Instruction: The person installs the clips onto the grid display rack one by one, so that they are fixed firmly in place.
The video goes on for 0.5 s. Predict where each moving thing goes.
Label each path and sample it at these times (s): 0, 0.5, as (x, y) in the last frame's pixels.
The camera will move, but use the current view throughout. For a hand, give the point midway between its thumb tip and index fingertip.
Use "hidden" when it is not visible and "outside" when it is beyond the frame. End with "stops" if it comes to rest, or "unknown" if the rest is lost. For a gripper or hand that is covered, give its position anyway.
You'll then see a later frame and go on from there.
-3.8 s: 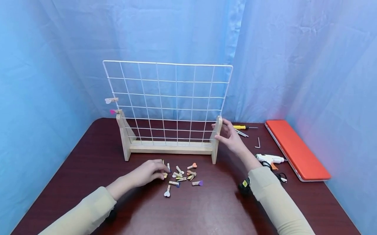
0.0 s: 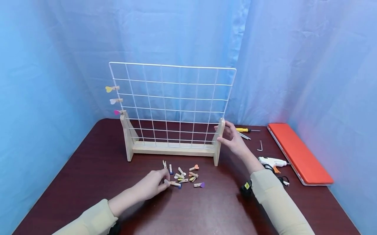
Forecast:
white heart wooden clip: (163, 166) (154, 141)
left hand: (172, 181) (156, 137)

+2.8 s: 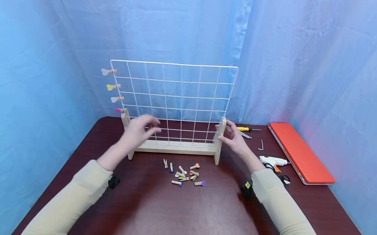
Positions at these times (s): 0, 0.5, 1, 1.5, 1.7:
yellow heart wooden clip: (166, 163) (166, 163) (167, 160) (163, 138) (161, 126)
left hand: (163, 127) (169, 159) (168, 157) (167, 137) (162, 122)

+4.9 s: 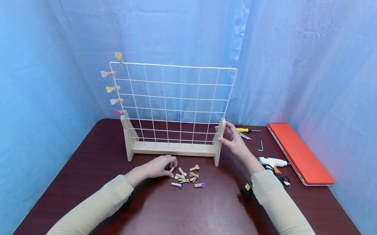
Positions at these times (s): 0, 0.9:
left hand: (178, 171) (174, 144)

